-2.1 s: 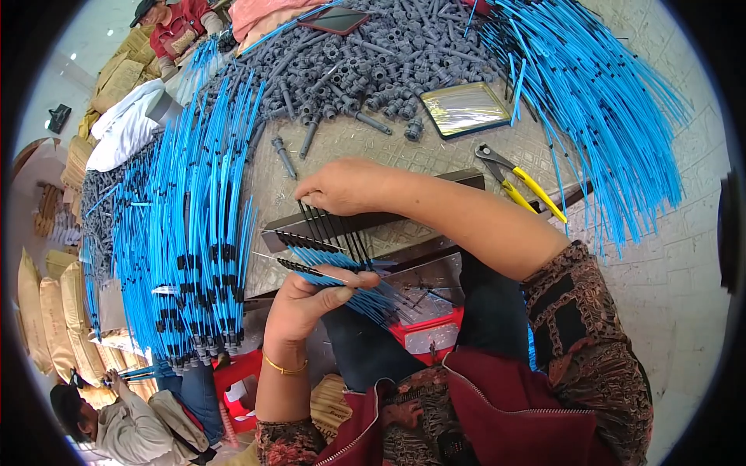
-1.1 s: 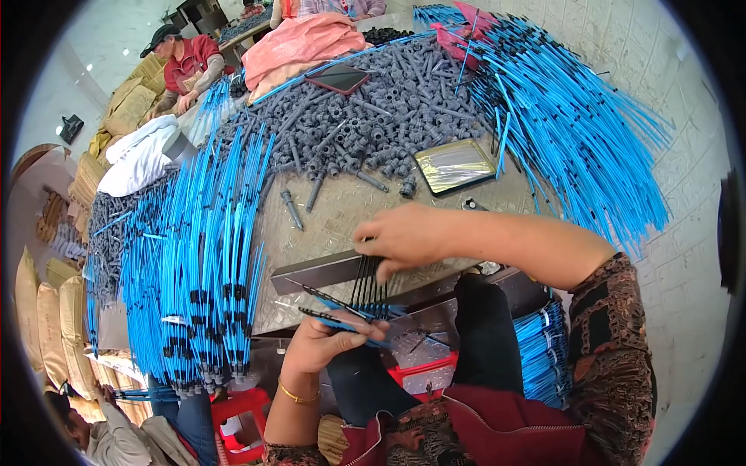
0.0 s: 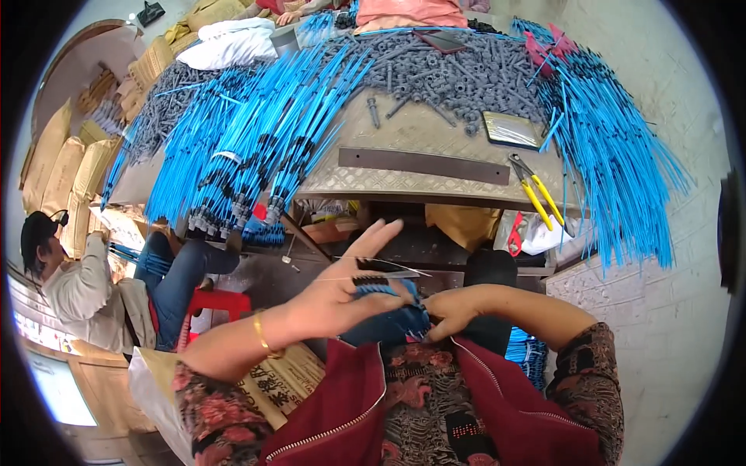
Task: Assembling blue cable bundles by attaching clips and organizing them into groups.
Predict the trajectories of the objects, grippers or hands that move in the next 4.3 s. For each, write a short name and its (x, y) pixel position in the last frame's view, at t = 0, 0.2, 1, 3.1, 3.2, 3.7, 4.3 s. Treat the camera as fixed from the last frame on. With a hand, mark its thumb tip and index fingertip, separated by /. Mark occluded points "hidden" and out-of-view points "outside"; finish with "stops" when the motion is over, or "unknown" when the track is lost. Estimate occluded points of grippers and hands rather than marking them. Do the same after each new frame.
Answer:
bundle of blue ribs with black tips, threaded on a wire: (399, 308) (425, 290) (424, 240) (424, 232) (422, 233) (419, 232) (417, 229)
left hand: (389, 291)/(402, 276) (434, 285)/(445, 280) (377, 201)/(366, 176) (369, 153)/(380, 147) (366, 154)/(379, 149) (377, 158)/(387, 149) (388, 183)/(394, 157)
right hand: (427, 339)/(408, 324) (420, 340)/(415, 319) (409, 239)/(404, 249) (412, 220)/(407, 245) (409, 222)/(405, 245) (404, 225)/(401, 244) (400, 228)/(397, 245)

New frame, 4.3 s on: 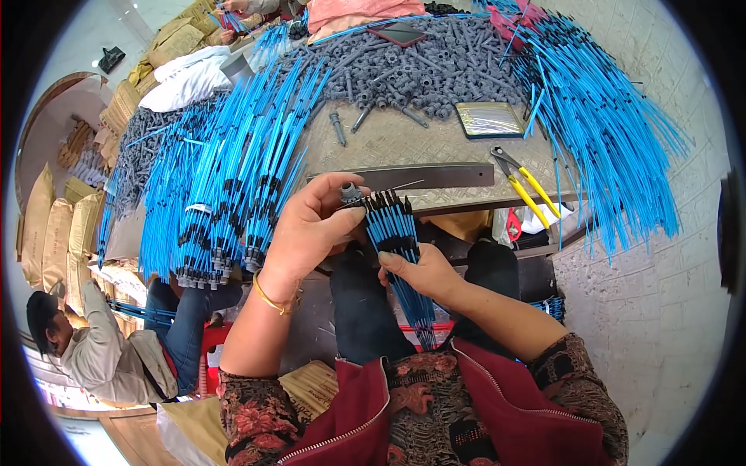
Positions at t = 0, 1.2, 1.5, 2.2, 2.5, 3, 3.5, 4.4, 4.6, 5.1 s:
bundle of blue ribs with black tips, threaded on a wire: (399, 256) (398, 260) (400, 258) (396, 259) (398, 260) (391, 264) (391, 267) (393, 268) (388, 271) (394, 263)
gray plastic notched hub: (351, 195) (352, 201) (354, 200) (351, 198) (355, 201) (349, 204) (349, 213) (348, 210) (345, 212) (348, 205)
left hand: (357, 217)/(360, 185) (354, 217)/(356, 187) (358, 214)/(356, 185) (351, 222)/(349, 189) (361, 222)/(353, 189) (355, 224)/(351, 189) (354, 234)/(354, 195) (354, 237)/(354, 213) (358, 232)/(350, 208) (355, 225)/(357, 198)
right hand: (382, 257)/(383, 271) (388, 245)/(377, 268) (388, 247)/(369, 262) (386, 249)/(374, 267) (388, 248)/(381, 271) (385, 251)/(365, 264) (385, 255)/(369, 284) (384, 258)/(362, 264) (379, 261)/(364, 270) (390, 246)/(372, 252)

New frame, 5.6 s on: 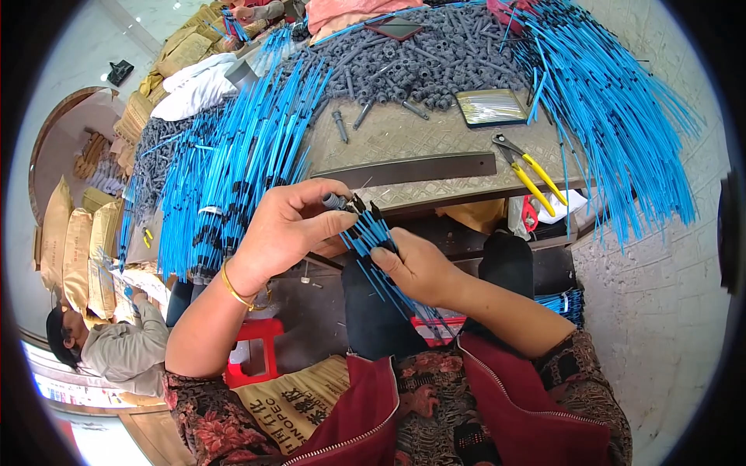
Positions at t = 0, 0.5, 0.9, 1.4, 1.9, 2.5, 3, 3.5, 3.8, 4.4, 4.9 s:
bundle of blue ribs with black tips, threaded on a wire: (381, 256) (383, 266) (376, 272) (370, 273) (365, 280) (367, 276) (371, 269) (384, 281) (384, 280) (379, 296) (402, 287)
gray plastic notched hub: (336, 204) (339, 217) (327, 220) (320, 223) (314, 231) (320, 224) (333, 239) (353, 247) (351, 252) (344, 266) (371, 258)
left hand: (349, 217)/(353, 199) (343, 239)/(352, 217) (338, 235)/(338, 210) (331, 232)/(332, 211) (333, 234)/(334, 229) (325, 225)/(343, 215) (369, 229)/(360, 225) (380, 241)/(371, 238) (376, 246)/(367, 244) (372, 265)/(362, 262) (394, 256)/(378, 253)
right hand: (374, 255)/(379, 248) (375, 259)/(381, 281) (373, 267)/(376, 257) (367, 259)/(371, 268) (360, 268)/(370, 267) (359, 258)/(367, 260) (376, 262)/(382, 255) (388, 269)/(395, 266) (390, 270)/(392, 263) (390, 283)/(387, 273) (394, 257)/(390, 240)

